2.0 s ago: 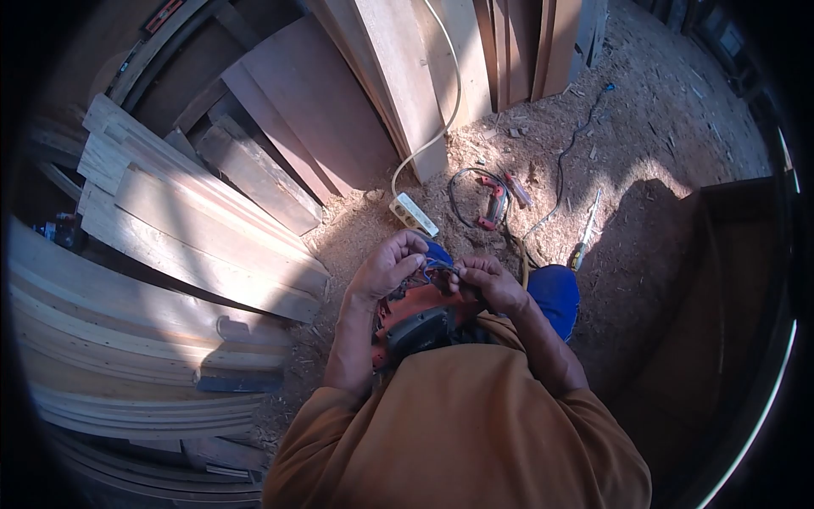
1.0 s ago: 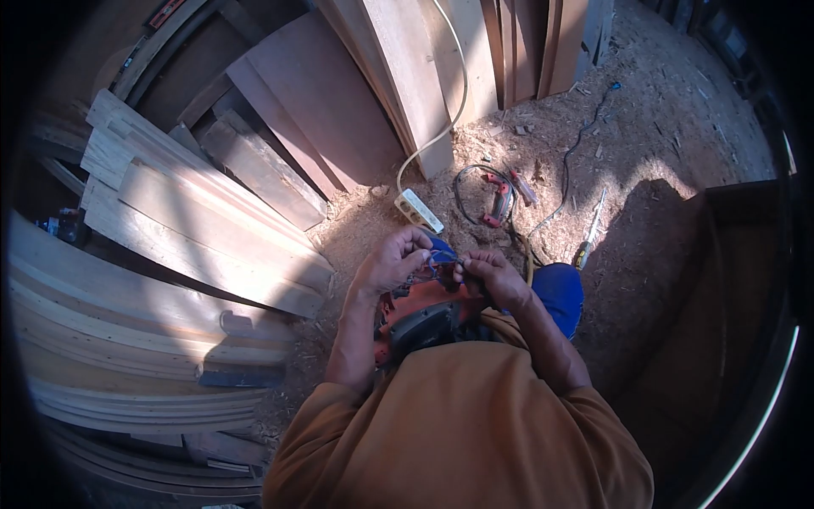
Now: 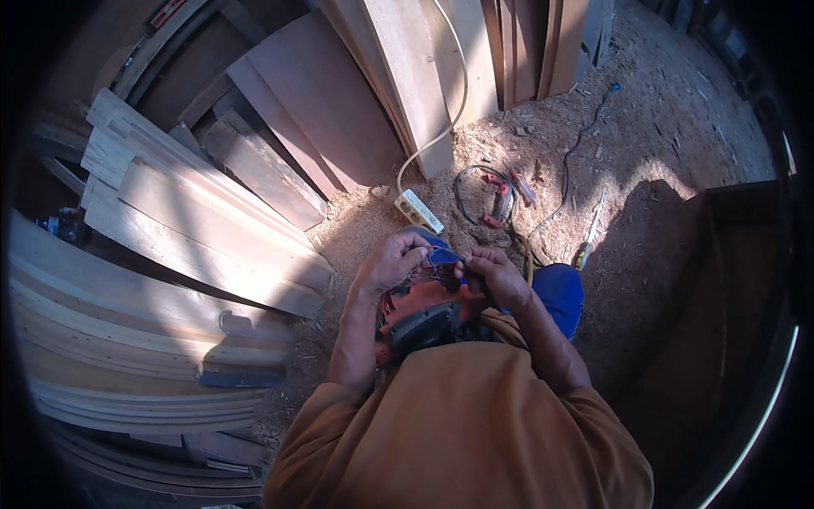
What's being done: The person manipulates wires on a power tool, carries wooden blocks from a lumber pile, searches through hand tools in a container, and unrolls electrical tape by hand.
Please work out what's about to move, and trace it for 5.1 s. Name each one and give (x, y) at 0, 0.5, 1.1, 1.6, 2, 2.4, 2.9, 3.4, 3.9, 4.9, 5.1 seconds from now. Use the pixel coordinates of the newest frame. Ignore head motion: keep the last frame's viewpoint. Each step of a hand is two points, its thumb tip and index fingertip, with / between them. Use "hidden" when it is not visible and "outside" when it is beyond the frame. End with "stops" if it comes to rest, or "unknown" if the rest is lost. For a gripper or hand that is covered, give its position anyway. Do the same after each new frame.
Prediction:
red and black power tool: (424, 318) (425, 316) (429, 310) (428, 310) (431, 309) (432, 311) (430, 310) (423, 313) (433, 312) (513, 252) (521, 253)
black power cord: (452, 257) (453, 255) (477, 270) (480, 254) (476, 251) (476, 252) (468, 263) (442, 265) (454, 265) (545, 201) (544, 205)
left hand: (426, 250)/(429, 254) (423, 249)/(428, 252) (410, 241)/(416, 244) (411, 238)/(418, 239) (424, 230)/(418, 218) (453, 252)/(451, 241) (437, 249)/(437, 238) (414, 272)/(417, 247) (418, 269)/(419, 266) (514, 204)/(517, 214) (517, 211)/(521, 219)
right hand: (466, 256)/(462, 272) (466, 255)/(461, 268) (503, 277)/(494, 277) (509, 274)/(500, 270) (506, 269)/(496, 261) (509, 268)/(501, 263) (513, 264)/(511, 250) (465, 283)/(459, 265) (466, 285)/(463, 265) (552, 223)/(556, 209) (552, 224)/(555, 214)

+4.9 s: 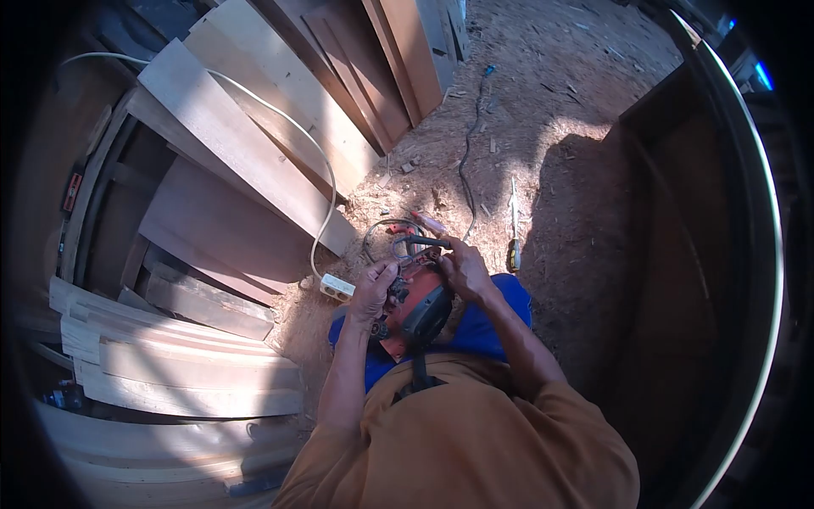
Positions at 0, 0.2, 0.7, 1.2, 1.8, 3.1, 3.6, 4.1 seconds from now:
red and black power tool: (415, 305) (433, 295) (431, 299) (426, 296) (425, 293) (431, 305) (432, 299) (431, 297)
black power cord: (429, 242) (439, 241) (438, 260) (433, 258) (441, 260) (446, 263) stops
left hand: (393, 265)/(404, 270) (413, 261)/(421, 264) (411, 268)/(419, 273) (402, 268)/(409, 274) (400, 263)/(406, 269) (404, 296)/(408, 290) (404, 284)/(406, 269) (407, 284)/(411, 297)
right hand: (443, 260)/(444, 243) (453, 254)/(455, 241) (454, 266)/(451, 264) (449, 257)/(446, 256) (456, 262)/(455, 261) (451, 283)/(453, 266) (449, 266)/(453, 262) (451, 267)/(453, 264)

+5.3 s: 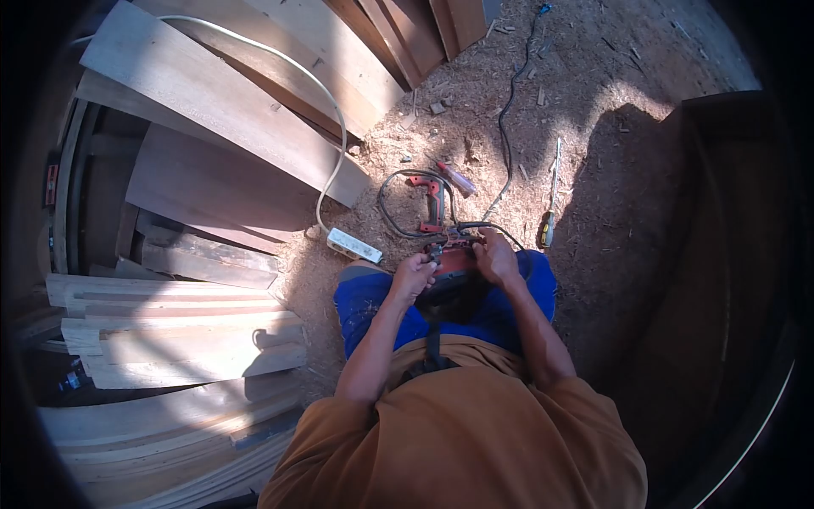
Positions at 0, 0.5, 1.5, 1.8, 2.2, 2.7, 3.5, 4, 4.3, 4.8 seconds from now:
left hand: (435, 263)/(437, 261) (435, 263)/(436, 261) (437, 262)/(438, 259) (440, 268)/(440, 261) (445, 266)/(446, 260) (440, 263)/(437, 261) (396, 268)/(393, 265) (378, 294)/(371, 287) (383, 294)/(369, 278) (381, 295)/(372, 278)
right hand: (477, 246)/(483, 232) (482, 249)/(487, 238) (473, 254)/(474, 244) (465, 254)/(458, 246) (465, 253)/(465, 250) (458, 249)/(459, 246) (468, 287)/(472, 279) (507, 285)/(513, 271) (699, 289)/(720, 263) unknown

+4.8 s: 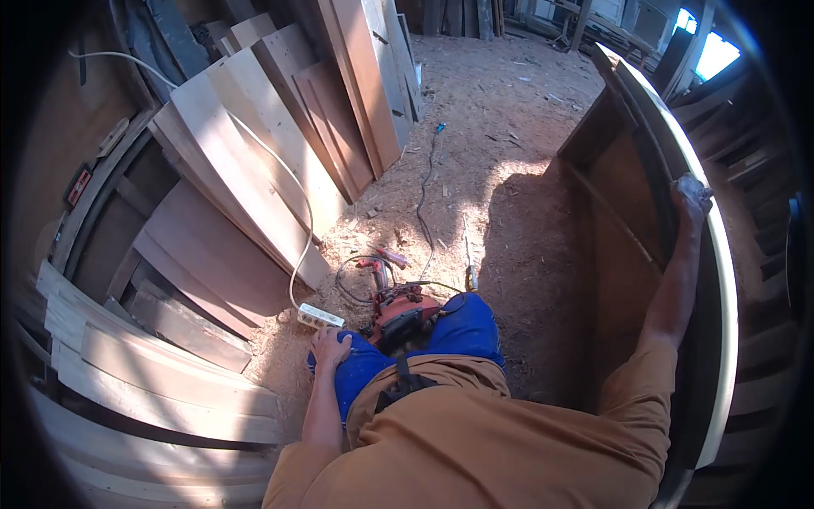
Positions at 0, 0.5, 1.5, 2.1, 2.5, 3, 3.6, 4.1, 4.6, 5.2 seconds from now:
red and black power tool: (403, 318) (403, 318) (407, 322) (417, 323) (419, 325) (410, 336) (392, 332) (387, 342) stops
left hand: (348, 338)/(339, 330) (346, 351)/(333, 341) (392, 320)/(385, 308) (409, 326)/(404, 316) (411, 322)/(410, 317) (387, 321)/(386, 320) (362, 314)/(367, 317) (360, 322)/(367, 323) (363, 320)/(360, 318) (334, 350)/(341, 361)

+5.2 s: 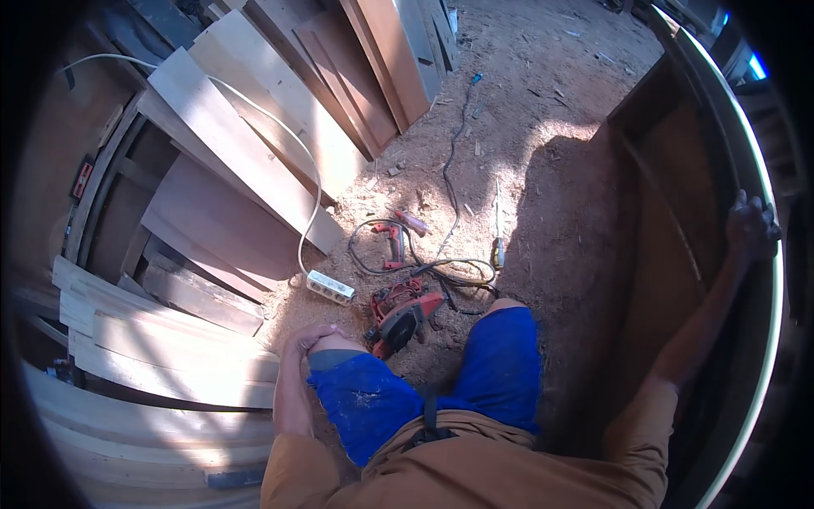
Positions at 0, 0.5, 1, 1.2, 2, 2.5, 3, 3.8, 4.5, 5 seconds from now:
left hand: (334, 328)/(342, 338) (319, 346)/(324, 361) (355, 330)/(355, 328) (366, 327)/(368, 316) (320, 434)/(322, 438) (264, 442)/(269, 439) (366, 334)/(371, 351) (563, 71)/(559, 85) outside outside
right hand: (746, 194)/(757, 202) (742, 192)/(757, 206) (744, 189)/(756, 201) (744, 194)/(757, 195) (475, 479)/(502, 448) (582, 460)/(609, 425) (595, 361)/(586, 340) (696, 88)/(689, 98) (649, 70)/(651, 76) outside

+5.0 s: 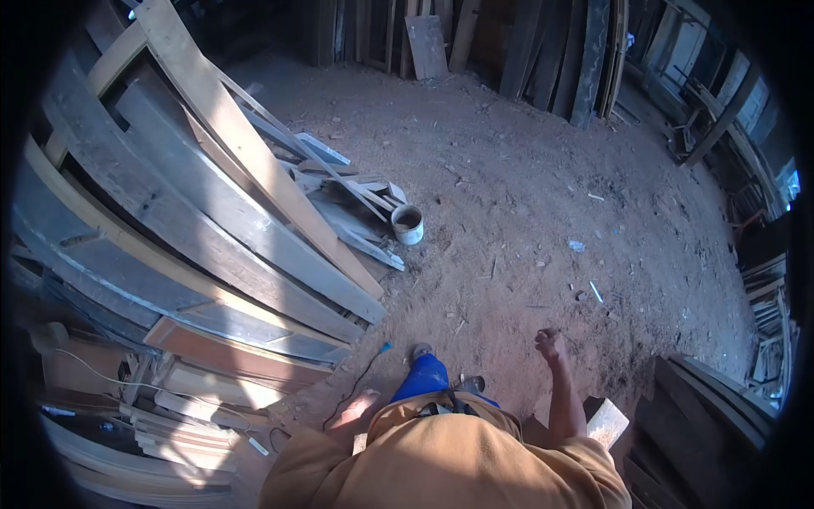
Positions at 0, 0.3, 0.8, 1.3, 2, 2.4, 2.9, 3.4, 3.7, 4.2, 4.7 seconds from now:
wide scuffed reddish board: (299, 150) (299, 150) (299, 150) (299, 150) (299, 150) (220, 144) (222, 197) (237, 200) (267, 207) (275, 205) (255, 206)
short brown wooden block: hidden hidden (353, 179) (353, 179) (353, 179) (353, 179) (353, 179) (336, 175) (336, 166) (321, 172) (321, 172)
left hand: (378, 394)/(379, 395) (398, 345)/(399, 349) (403, 228)/(406, 232) (443, 228)/(448, 233) (357, 178)/(344, 186) (301, 135)/(286, 149) (299, 148)/(293, 162) (296, 142)/(291, 153) stops
right hand: (538, 335)/(535, 337) (504, 301)/(502, 302) (542, 258)/(543, 255) (520, 173)/(521, 171) (446, 143)/(448, 144) (406, 133)/(409, 134) (351, 119)/(352, 122) (323, 154)/(315, 158) (325, 175)/(320, 180) (335, 148)/(333, 151) (298, 143)/(294, 146)

